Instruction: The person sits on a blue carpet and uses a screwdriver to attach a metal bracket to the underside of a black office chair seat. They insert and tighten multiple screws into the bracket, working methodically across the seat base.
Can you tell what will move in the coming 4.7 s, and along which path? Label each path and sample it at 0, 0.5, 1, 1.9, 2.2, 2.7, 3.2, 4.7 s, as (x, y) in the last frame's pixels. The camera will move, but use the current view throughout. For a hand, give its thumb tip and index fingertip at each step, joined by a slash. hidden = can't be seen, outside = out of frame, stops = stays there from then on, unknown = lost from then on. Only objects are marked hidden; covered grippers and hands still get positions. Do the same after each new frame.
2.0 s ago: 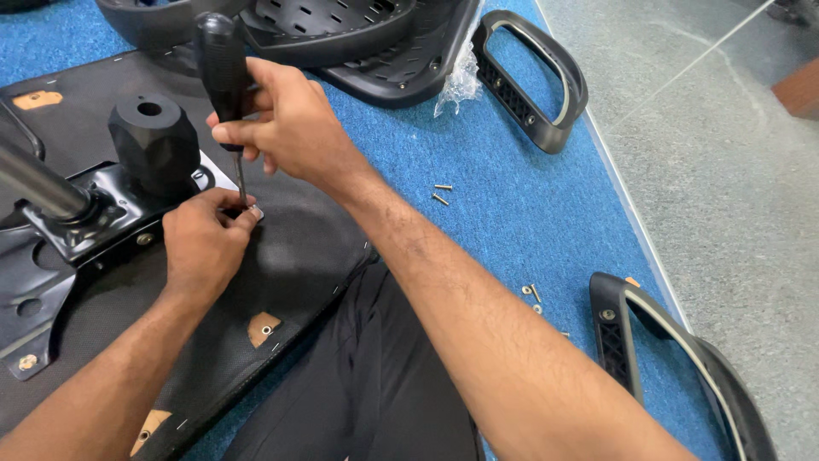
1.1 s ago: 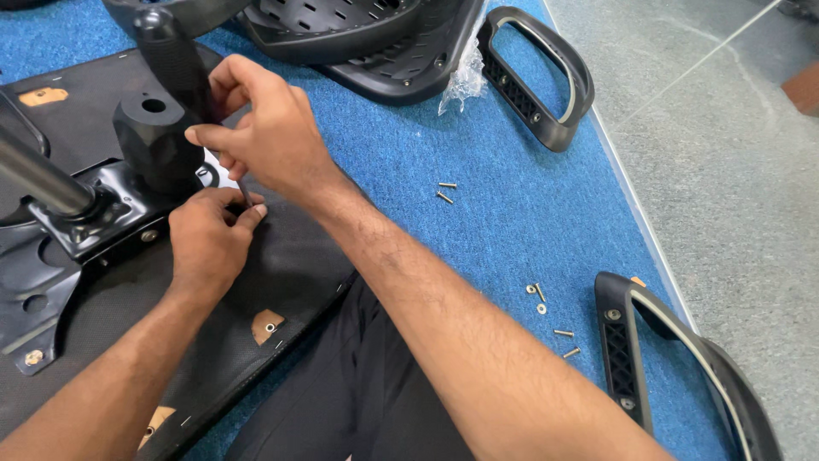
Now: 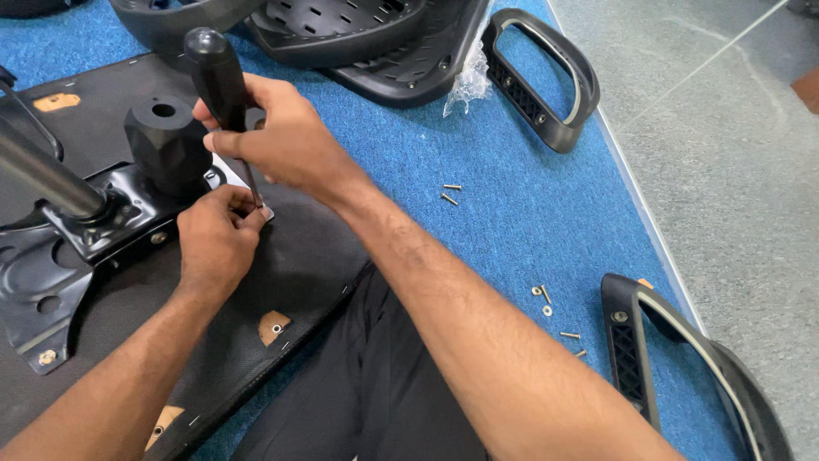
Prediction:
black-handled screwdriver: (228, 109) (242, 109) (227, 111) (257, 106) (247, 108) (241, 107) (248, 109) (253, 107)
right hand: (212, 146)/(211, 114) (207, 141)/(227, 91) (224, 149)/(230, 119) (236, 137)/(234, 101) (226, 141)/(246, 103) (234, 135)/(244, 100) (233, 145)/(248, 105) (229, 144)/(249, 109)

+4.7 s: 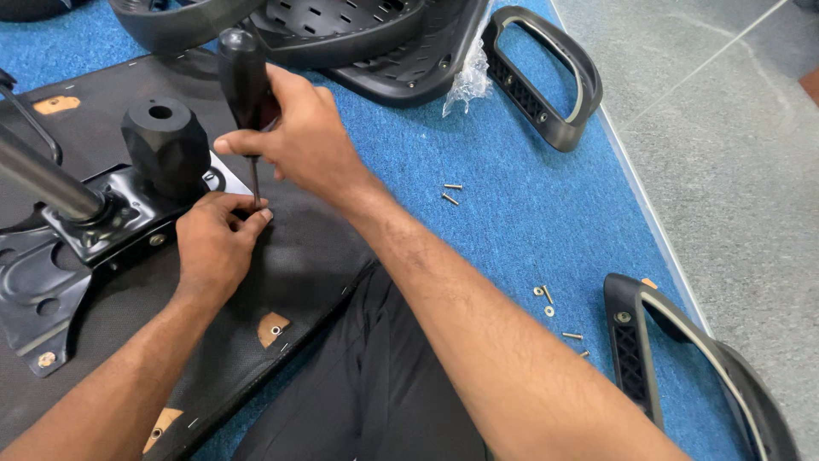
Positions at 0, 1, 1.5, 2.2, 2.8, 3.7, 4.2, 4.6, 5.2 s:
black-handled screwdriver: (248, 109) (236, 110) (235, 114) (242, 115) (240, 109) (230, 118) (242, 115) (243, 123) (243, 114)
right hand: (225, 145)/(245, 111) (227, 146)/(233, 104) (221, 145)/(233, 111) (215, 145)/(215, 99) (227, 136)/(219, 87) (224, 146)/(210, 106) (232, 147)/(235, 106) (227, 153)/(213, 121) (249, 135)/(231, 81)

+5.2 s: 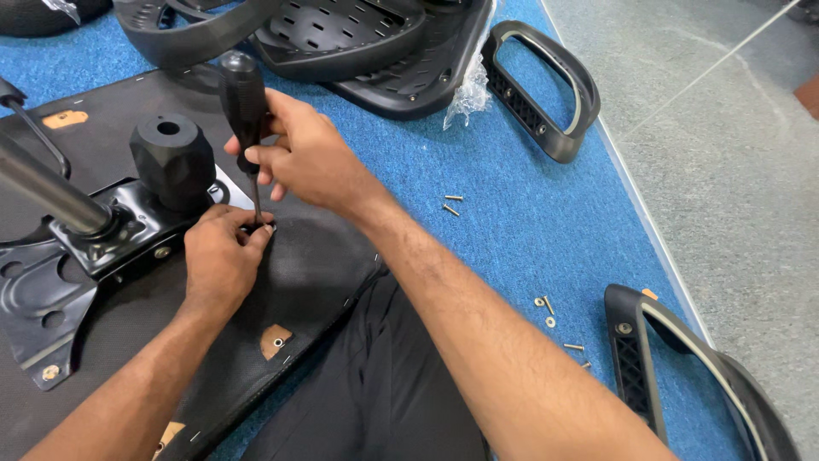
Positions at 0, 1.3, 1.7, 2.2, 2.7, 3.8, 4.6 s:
left hand: (270, 229)/(266, 218) (268, 229)/(254, 231) (268, 226)/(254, 224) (263, 225)/(251, 226) (266, 224)/(252, 226) (274, 229)/(256, 227) (268, 230)/(261, 224)
right hand: (254, 149)/(237, 98) (233, 159)/(251, 142) (235, 158)/(254, 132) (246, 161)/(246, 124) (246, 159)/(242, 126) (227, 144)/(240, 120) (241, 144)/(242, 114)

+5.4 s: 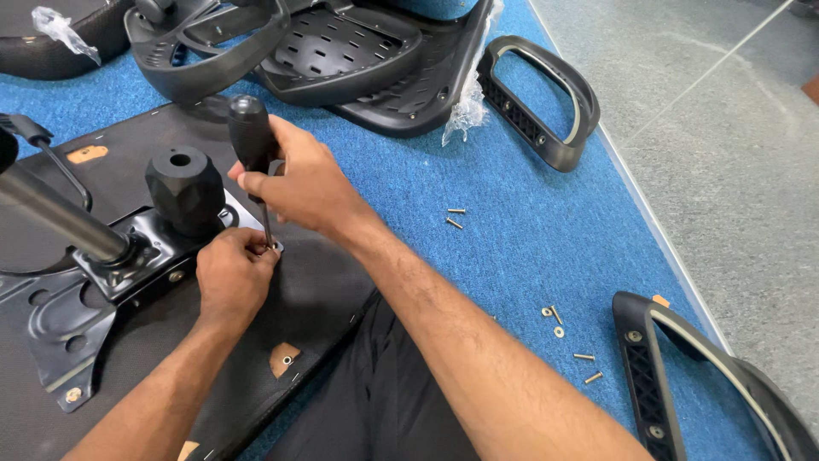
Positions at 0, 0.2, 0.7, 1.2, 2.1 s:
right hand: (252, 182)/(249, 148) (250, 184)/(237, 137) (244, 186)/(241, 144) (235, 179)/(247, 145) (249, 187)/(238, 145)

